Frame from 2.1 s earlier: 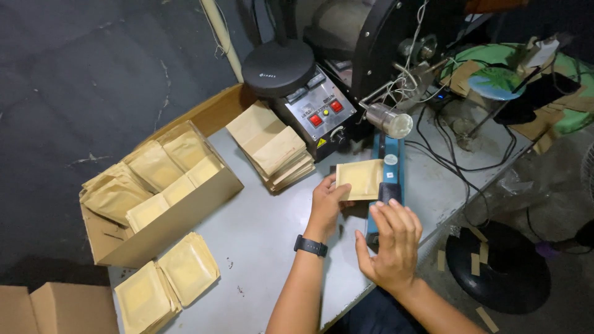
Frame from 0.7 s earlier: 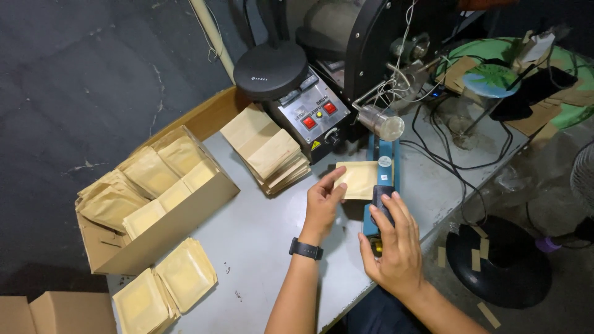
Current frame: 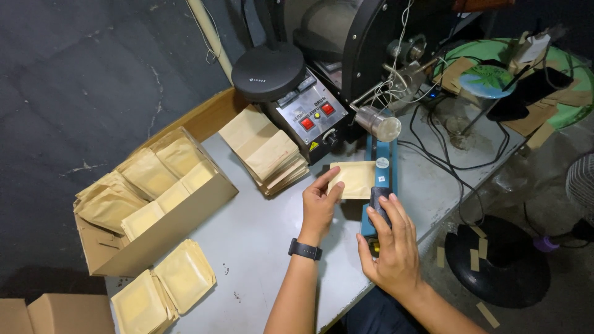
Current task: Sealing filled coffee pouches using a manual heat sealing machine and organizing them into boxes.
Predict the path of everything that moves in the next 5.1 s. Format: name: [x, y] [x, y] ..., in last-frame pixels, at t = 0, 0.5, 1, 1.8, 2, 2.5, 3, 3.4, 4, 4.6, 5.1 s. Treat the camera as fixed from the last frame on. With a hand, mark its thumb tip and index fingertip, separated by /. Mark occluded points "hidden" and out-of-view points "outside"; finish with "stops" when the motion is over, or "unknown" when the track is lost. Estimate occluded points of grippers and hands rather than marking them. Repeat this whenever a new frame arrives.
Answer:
tan paper coffee pouch: [354, 180] [354, 179] [354, 180] [357, 182] [357, 183] [357, 183] [357, 183] [357, 183] [339, 180] [249, 225] [220, 258]
blue heat sealer lever with black handle: [381, 189] [381, 190] [380, 192] [381, 192] [381, 192] [382, 192] [381, 192] [382, 193] [387, 189] [372, 207] [372, 207]
left hand: [341, 183]/[338, 169] [340, 183]/[338, 168] [340, 185]/[337, 170] [340, 186]/[338, 173] [340, 186]/[338, 174] [341, 186]/[339, 175] [341, 187]/[340, 175] [342, 188]/[340, 176] [323, 194]/[309, 175] [250, 245]/[241, 231] [204, 238]/[205, 240]
right hand: [360, 234]/[369, 210] [362, 230]/[369, 212] [351, 235]/[370, 215] [352, 233]/[372, 217] [353, 233]/[372, 217] [353, 232]/[372, 217] [353, 232]/[372, 217] [354, 234]/[373, 219] [363, 239]/[380, 207] [263, 206]/[262, 204] [215, 232]/[217, 239]

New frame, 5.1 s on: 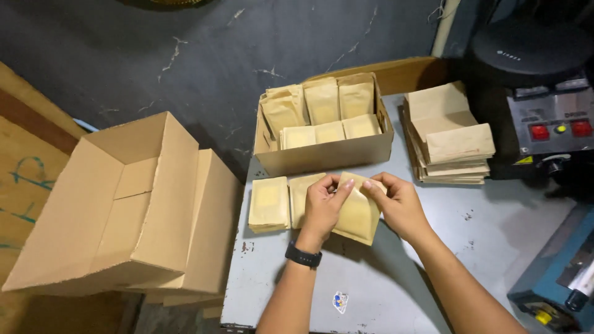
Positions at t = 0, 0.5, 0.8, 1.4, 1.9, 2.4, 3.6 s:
tan paper coffee pouch: [356, 208] [363, 213] [360, 213] [348, 203] [321, 186] [341, 173] [335, 180]
left hand: [353, 183]/[352, 184] [368, 191]/[364, 189] [354, 182]/[357, 191] [326, 172]/[336, 183] [287, 164]/[302, 170] [276, 163]/[289, 162] [309, 172]/[299, 154]
right hand: [365, 183]/[362, 190] [375, 185]/[372, 196] [376, 184]/[373, 199] [350, 207]/[350, 208] [357, 202]/[350, 199] [367, 190]/[360, 190] [360, 193]/[354, 199]

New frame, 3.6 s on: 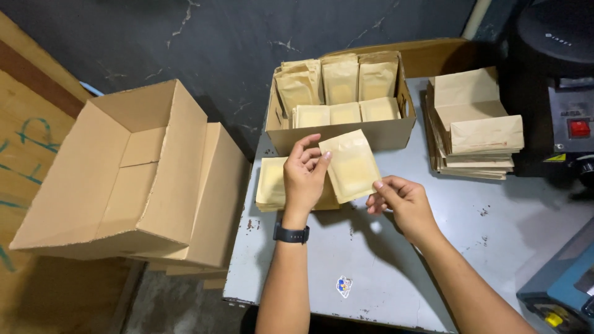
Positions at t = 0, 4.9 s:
tan paper coffee pouch: [351, 166] [474, 196]
left hand: [325, 156]/[316, 137] [464, 182]/[451, 175]
right hand: [376, 182]/[369, 187] outside

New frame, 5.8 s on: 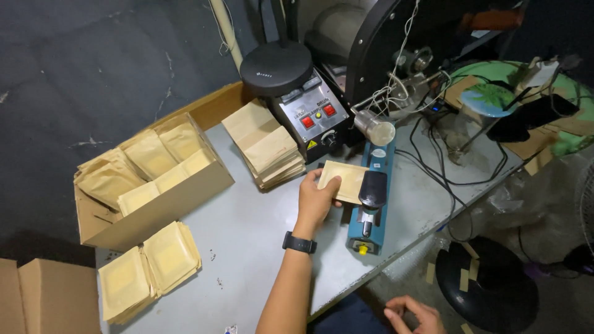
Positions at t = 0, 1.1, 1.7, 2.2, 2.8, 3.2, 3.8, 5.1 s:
tan paper coffee pouch: [343, 182] [346, 183] [346, 185] [350, 189] [352, 191] [353, 192] [354, 191] [344, 198]
blue heat sealer lever with black handle: [374, 186] [372, 195] [373, 196] [373, 197] [374, 198] [375, 198] [375, 197] [378, 189]
left hand: [339, 177]/[330, 172] [341, 178]/[332, 174] [340, 180]/[333, 177] [321, 184]/[320, 177] [323, 195]/[321, 181] [328, 193]/[323, 181] [330, 192]/[326, 181] [345, 203]/[342, 196]
right hand: [386, 309]/[388, 310] [347, 241]/[357, 218] [345, 240]/[358, 222] [342, 241]/[358, 225] [344, 243]/[359, 227] [345, 244]/[359, 227] [348, 241]/[360, 226] [341, 230]/[359, 208]

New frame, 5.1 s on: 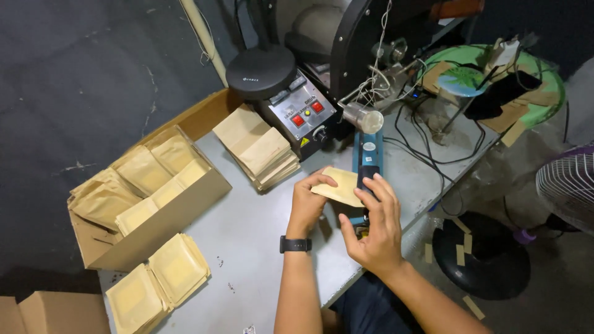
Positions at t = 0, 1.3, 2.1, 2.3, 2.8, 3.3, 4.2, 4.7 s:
left hand: [340, 191]/[336, 184] [343, 185]/[337, 170] [344, 186]/[338, 171] [343, 186]/[337, 170] [343, 186]/[338, 171] [342, 186]/[332, 170] [335, 185]/[328, 174] [337, 184]/[330, 174]
right hand: [340, 213]/[355, 190] [349, 227]/[357, 205] [349, 230]/[357, 207] stops

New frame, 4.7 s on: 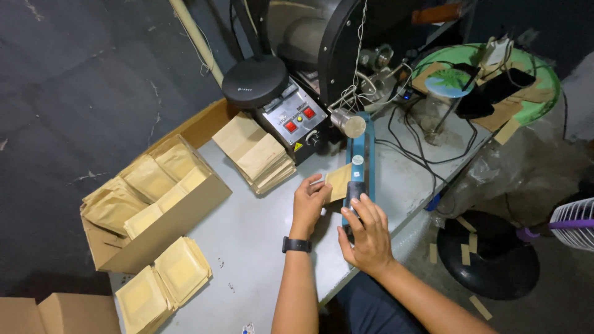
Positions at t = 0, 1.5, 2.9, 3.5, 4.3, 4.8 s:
tan paper coffee pouch: [339, 183] [339, 183] [339, 183] [339, 184] [321, 179] [260, 220]
left hand: [328, 185]/[323, 176] [329, 186]/[323, 177] [328, 185]/[323, 177] [331, 185]/[321, 177] [314, 189]/[310, 176] [255, 232]/[250, 222]
right hand: [340, 226]/[344, 210] [339, 226]/[344, 211] [339, 225]/[343, 210] [339, 225]/[341, 211] [345, 228]/[349, 198] [280, 231]/[284, 191]

